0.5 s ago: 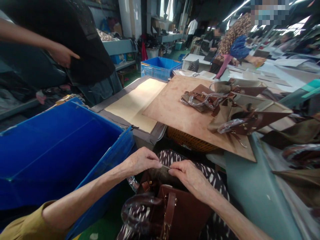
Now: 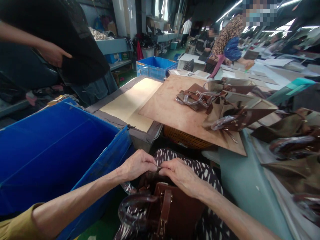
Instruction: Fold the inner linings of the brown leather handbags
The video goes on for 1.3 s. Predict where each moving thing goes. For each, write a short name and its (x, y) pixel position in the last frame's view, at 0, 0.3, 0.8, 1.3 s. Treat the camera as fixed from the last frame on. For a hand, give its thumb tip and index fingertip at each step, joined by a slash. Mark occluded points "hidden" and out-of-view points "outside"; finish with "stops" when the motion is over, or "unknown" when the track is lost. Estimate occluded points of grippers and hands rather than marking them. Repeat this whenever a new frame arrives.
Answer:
left hand: (157, 168)/(156, 173) (151, 167)/(150, 174) (154, 168)/(151, 176) (154, 177)/(150, 187)
right hand: (162, 172)/(168, 182) (182, 173)/(187, 181) (194, 182)/(201, 191) (193, 177)/(197, 186)

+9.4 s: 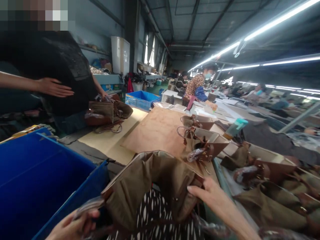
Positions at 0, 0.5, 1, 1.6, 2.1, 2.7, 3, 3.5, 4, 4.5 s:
brown leather handbag with olive lining: hidden (156, 200) (140, 226) (139, 229) (146, 222) (142, 228) (143, 231) (145, 231) (143, 233) (141, 233)

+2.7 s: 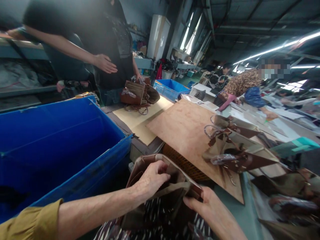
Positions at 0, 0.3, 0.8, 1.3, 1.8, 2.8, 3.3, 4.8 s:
brown leather handbag with olive lining: (162, 197) (165, 199) (164, 200) (163, 201) (163, 200) (173, 211) (184, 209) (186, 202)
left hand: (170, 179)/(173, 177) (177, 174)/(175, 185) (168, 174)/(165, 179) (161, 173)/(159, 175) (177, 188)/(178, 179) (171, 179)/(167, 181) (185, 181)/(183, 188) (182, 168)/(182, 171)
right hand: (186, 200)/(181, 201) (186, 202)/(182, 202) (187, 194)/(189, 205) (192, 191)/(192, 201) (189, 185)/(182, 182) (212, 200)/(208, 214) (220, 202)/(213, 208) (215, 192)/(210, 195)

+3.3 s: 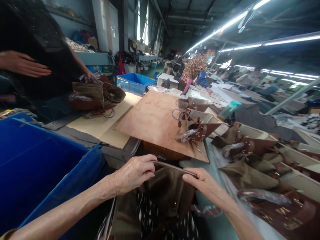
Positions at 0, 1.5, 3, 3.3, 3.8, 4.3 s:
brown leather handbag with olive lining: (155, 199) (159, 188) (153, 192) (153, 194) (157, 194) (151, 204)
left hand: (152, 172)/(152, 179) (151, 159)/(150, 162) (153, 164)/(151, 169) (154, 164)/(154, 167) (140, 174)/(147, 153) (136, 175)/(144, 172)
right hand: (182, 175)/(180, 182) (181, 167)/(178, 171) (162, 162)/(162, 167) (161, 163)/(163, 168) (159, 163)/(160, 167) (158, 169)/(161, 176)

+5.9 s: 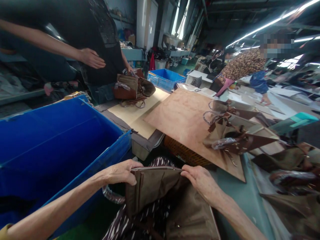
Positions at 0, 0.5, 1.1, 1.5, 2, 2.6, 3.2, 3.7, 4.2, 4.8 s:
brown leather handbag with olive lining: (170, 202) (171, 197) (168, 194) (167, 193) (167, 197) (168, 197) (168, 200) (167, 198) (169, 202) (168, 207)
left hand: (134, 184)/(145, 179) (143, 172)/(146, 174) (143, 169)/(147, 167) (142, 165)/(145, 168) (143, 165)/(143, 170) (145, 169)/(154, 166) (158, 164)/(159, 166) (165, 165)/(169, 167) (168, 171)/(168, 174) (169, 177)/(170, 180)
right hand: (182, 172)/(186, 180) (183, 167)/(190, 177) (180, 167)/(188, 177) (180, 168)/(187, 178) (180, 170)/(188, 181) (179, 171)/(186, 182) (179, 171)/(186, 181) (178, 170)/(184, 180) (181, 171)/(177, 170) (175, 173)/(176, 177)

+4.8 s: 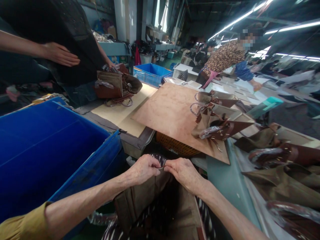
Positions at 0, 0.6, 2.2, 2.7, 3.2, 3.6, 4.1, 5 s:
brown leather handbag with olive lining: (159, 203) (157, 205) (182, 197) (170, 173) (152, 192) (151, 193) (149, 186) (154, 184)
left hand: (159, 173)/(160, 177) (145, 183)/(149, 176) (117, 156)/(123, 146) (145, 176)/(151, 154) (118, 177)/(136, 170) (122, 174)/(141, 168) (120, 170)/(142, 156) (147, 163)/(144, 170)
right hand: (165, 168)/(166, 173) (161, 168)/(164, 176) (184, 171)/(169, 161) (203, 162)/(199, 150) unknown

